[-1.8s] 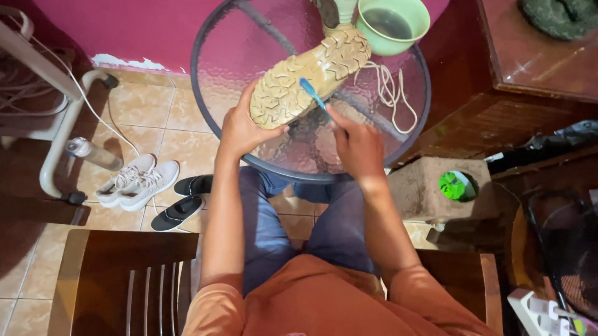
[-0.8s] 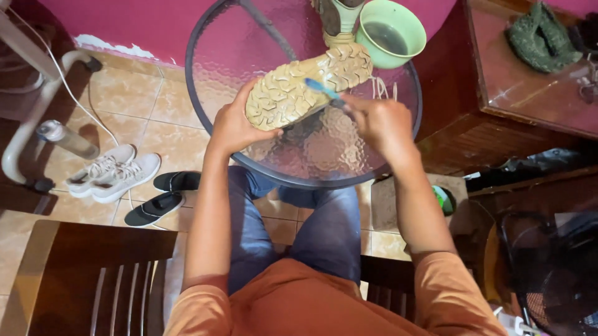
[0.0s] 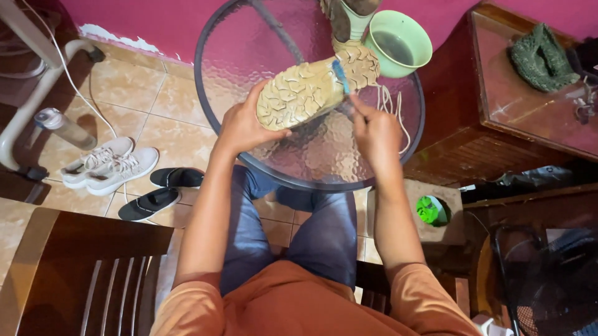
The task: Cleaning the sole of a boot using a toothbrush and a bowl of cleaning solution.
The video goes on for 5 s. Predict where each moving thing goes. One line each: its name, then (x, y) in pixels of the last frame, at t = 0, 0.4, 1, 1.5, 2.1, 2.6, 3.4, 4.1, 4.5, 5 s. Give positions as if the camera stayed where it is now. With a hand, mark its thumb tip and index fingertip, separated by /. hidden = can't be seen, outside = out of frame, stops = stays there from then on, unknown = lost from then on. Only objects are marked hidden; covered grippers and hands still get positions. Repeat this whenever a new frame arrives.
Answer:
boot with tan treaded sole: (318, 87) (319, 88) (319, 87) (319, 84) (315, 82) (312, 76) (312, 76) (323, 96) stops
blue toothbrush: (344, 81) (334, 95) (345, 86) (341, 99) (335, 119) (319, 105) (311, 102) (357, 96) (340, 95) (341, 88)
left hand: (289, 135)/(272, 78) (289, 136)/(273, 79) (291, 136)/(274, 79) (296, 136)/(273, 77) (293, 129)/(267, 72) (287, 124)/(261, 73) (286, 126)/(261, 74) (284, 138)/(277, 82) stops
right hand: (352, 114)/(347, 99) (348, 124)/(341, 108) (354, 117)/(350, 101) (356, 139)/(349, 133) (344, 153)/(345, 140) (333, 134)/(329, 115) (323, 137)/(317, 115) (377, 97)/(397, 110) (358, 92)/(365, 94) (361, 83)/(366, 79)

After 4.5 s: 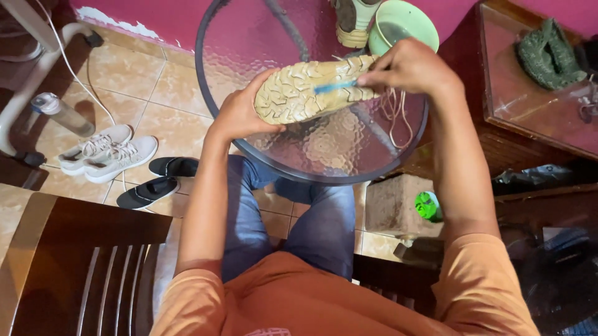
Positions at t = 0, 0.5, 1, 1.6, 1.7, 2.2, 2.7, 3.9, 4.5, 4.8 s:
boot with tan treaded sole: (322, 89) (320, 86) (315, 74) (317, 76) (319, 75) (322, 76) (321, 75) (319, 78) stops
blue toothbrush: (340, 86) (342, 79) (320, 101) (311, 116) (305, 101) (310, 97) (302, 110) (309, 116) (302, 94) (301, 98)
left hand: (282, 131)/(276, 70) (284, 130)/(275, 70) (289, 121)/(270, 65) stops
right hand: (358, 84)/(365, 85) (362, 74)/(367, 71) (333, 116)/(343, 135) (320, 138)/(321, 154) (314, 125)/(315, 139) (318, 120)/(319, 142) (308, 135)/(312, 152) (330, 123)/(343, 145) (320, 85)/(346, 85) (319, 86)/(333, 79)

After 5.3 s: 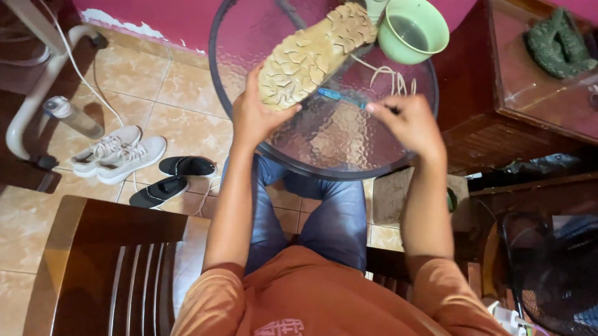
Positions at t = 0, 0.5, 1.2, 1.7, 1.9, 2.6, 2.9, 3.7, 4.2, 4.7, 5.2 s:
boot with tan treaded sole: (318, 55) (340, 77) (334, 69) (336, 72) (333, 69) (333, 70) (335, 74) (333, 80) (336, 75) stops
blue toothbrush: (346, 99) (343, 133) (331, 125) (322, 113) (323, 116) (318, 100) (322, 99) (314, 118) (305, 123) (327, 118) (309, 115)
left hand: (299, 107)/(263, 65) (330, 130)/(295, 73) (319, 122)/(278, 76) (327, 122)/(284, 73) (320, 123)/(278, 78) (325, 120)/(288, 76) (326, 123)/(291, 77) (330, 125)/(294, 78) (321, 124)/(288, 78) (323, 122)/(285, 79) (326, 122)/(289, 79)
right hand: (368, 108)/(370, 117) (360, 154)/(358, 139) (360, 153)/(351, 139) (350, 140)/(337, 125) (353, 135)/(340, 125) (332, 83)/(352, 82) (332, 80)/(356, 71) (326, 102)/(347, 81) (330, 123)/(333, 126) (349, 118)/(394, 133) (334, 114)/(345, 112)

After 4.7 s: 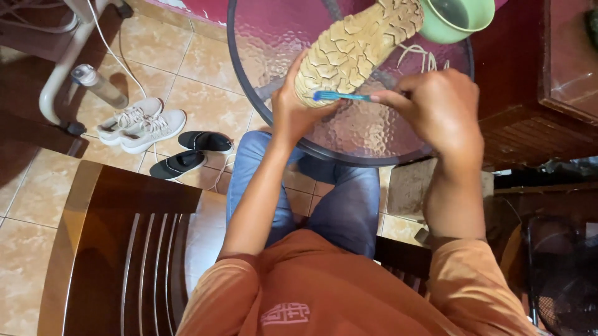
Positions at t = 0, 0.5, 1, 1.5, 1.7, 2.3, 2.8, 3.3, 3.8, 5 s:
boot with tan treaded sole: (358, 49) (362, 47) (362, 50) (362, 49) (362, 52) (363, 50) (362, 48) (361, 51) (369, 56) (367, 52)
blue toothbrush: (345, 96) (326, 93) (360, 77) (344, 83) (362, 86) (342, 91) (330, 98) (347, 89) (351, 78) (359, 83)
left hand: (341, 101)/(303, 52) (344, 101)/(307, 52) (345, 104)/(308, 52) (344, 104)/(307, 53) (344, 106)/(311, 54) (344, 107)/(309, 51) (341, 107)/(307, 55) (345, 105)/(307, 56) (346, 110)/(318, 60) (346, 109)/(317, 51)
right hand: (369, 98)/(417, 117) (353, 93)/(366, 92) (387, 73)/(403, 77) (369, 85)/(378, 89) (391, 87)/(401, 90) (367, 102)/(379, 114) (357, 107)/(373, 123) (371, 104)/(380, 111) (377, 85)/(387, 92) (380, 96)/(385, 113)

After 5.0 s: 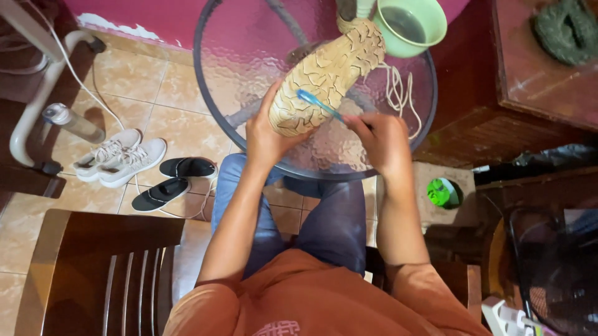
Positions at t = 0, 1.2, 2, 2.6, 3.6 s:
boot with tan treaded sole: (327, 77) (333, 79) (333, 80) (333, 80) (336, 86)
blue toothbrush: (323, 106) (335, 79) (323, 110) (335, 110) (342, 88)
left hand: (315, 131)/(279, 80) (315, 132)/(286, 79) (314, 135)/(286, 81) (311, 134)/(283, 83) (314, 133)/(292, 85)
right hand: (344, 117)/(352, 132) (353, 98)/(360, 119) (344, 129)/(344, 122) (355, 123)/(353, 128) (367, 86)/(371, 82)

